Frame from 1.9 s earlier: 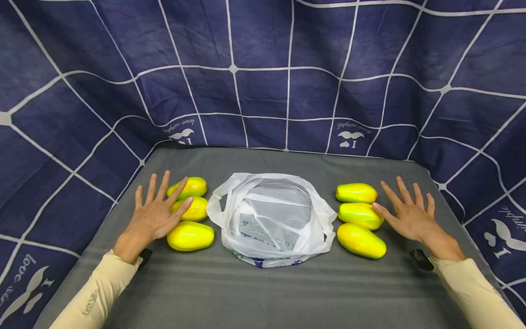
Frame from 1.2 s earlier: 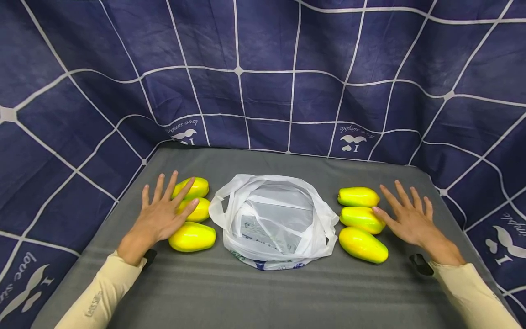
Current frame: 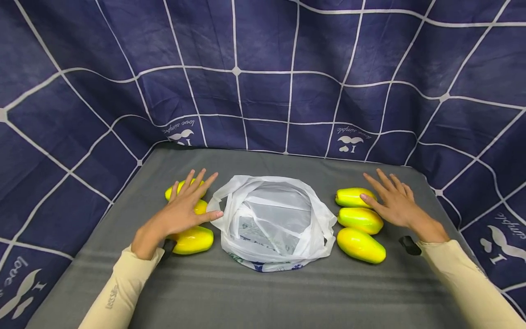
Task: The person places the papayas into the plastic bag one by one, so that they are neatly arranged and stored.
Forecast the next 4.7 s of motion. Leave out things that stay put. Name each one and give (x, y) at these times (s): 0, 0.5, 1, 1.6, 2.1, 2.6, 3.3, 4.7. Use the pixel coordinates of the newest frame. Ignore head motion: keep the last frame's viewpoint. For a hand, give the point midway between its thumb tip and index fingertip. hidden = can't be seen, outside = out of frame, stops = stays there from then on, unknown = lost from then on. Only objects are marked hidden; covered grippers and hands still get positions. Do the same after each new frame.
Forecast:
yellow-green papaya: (356, 197) (356, 197) (356, 197) (353, 198) (353, 195) (350, 193) (340, 188) (307, 203)
left hand: (215, 196) (218, 208) (220, 213) unknown
right hand: (364, 185) (356, 188) (353, 195) (351, 198) (350, 194) (346, 191) (337, 187) (302, 202)

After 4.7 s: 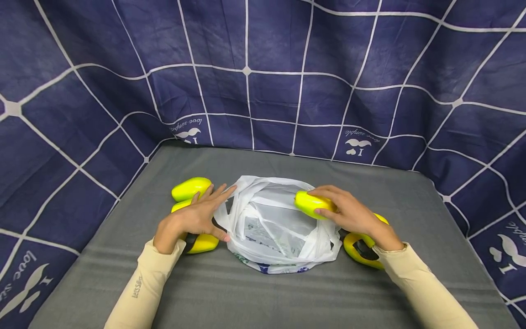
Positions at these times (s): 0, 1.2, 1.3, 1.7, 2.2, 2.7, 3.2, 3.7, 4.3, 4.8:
yellow-green papaya: (315, 206) (292, 220) (290, 221) (279, 231) (268, 236) (262, 240) stops
right hand: (310, 204) (287, 219) (285, 220) (272, 229) (261, 233) (256, 234) (257, 234) (271, 227) (296, 217) (329, 209)

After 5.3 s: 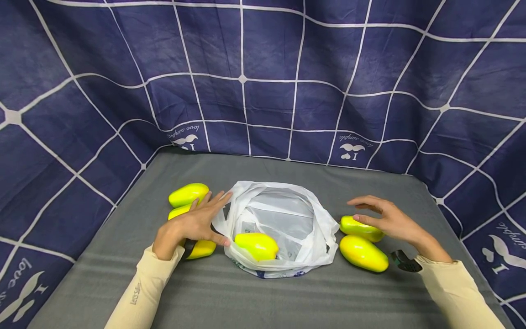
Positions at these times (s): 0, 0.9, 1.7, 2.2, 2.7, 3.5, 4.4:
yellow-green papaya: (362, 228) (362, 227) (362, 227) (362, 224) (360, 211) (344, 205) (322, 207)
right hand: (350, 213) (359, 226) (359, 226) (359, 221) (357, 210) (342, 203) (320, 204)

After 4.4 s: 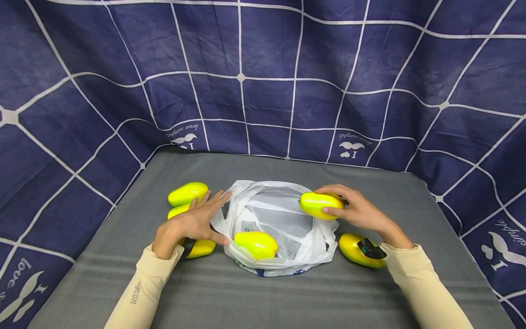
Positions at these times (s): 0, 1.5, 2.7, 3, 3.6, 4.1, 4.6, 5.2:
yellow-green papaya: (321, 206) (307, 228) (300, 245) stops
right hand: (319, 203) (302, 229) (293, 246) (293, 245) (302, 233) (319, 228) (339, 229) (350, 240)

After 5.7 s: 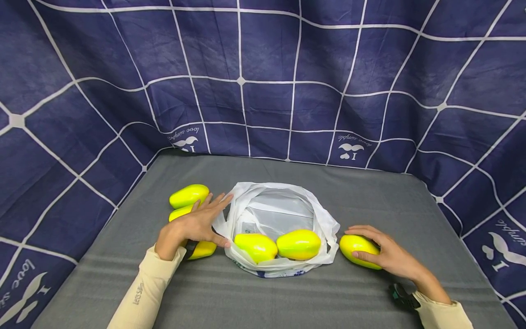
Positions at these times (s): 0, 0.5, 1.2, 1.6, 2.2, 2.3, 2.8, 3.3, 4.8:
yellow-green papaya: (362, 251) (363, 251) (359, 240) (352, 229) (326, 215) (319, 213) (286, 213) (262, 216) (253, 222)
right hand: (350, 246) (350, 247) (347, 236) (340, 226) (315, 211) (308, 210) (272, 213) (249, 215) (267, 212)

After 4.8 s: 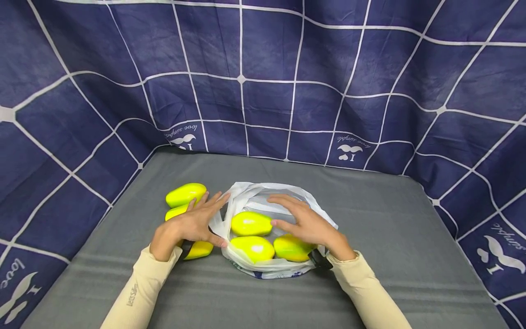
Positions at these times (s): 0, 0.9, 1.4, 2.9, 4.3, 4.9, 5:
yellow-green papaya: (186, 195) (186, 195) (186, 195) (188, 191) (215, 175) (245, 183) (251, 182)
left hand: (223, 219) (223, 219) (203, 196) (191, 188) (219, 173) (250, 182) (257, 182)
right hand: (267, 213) (326, 229) stops

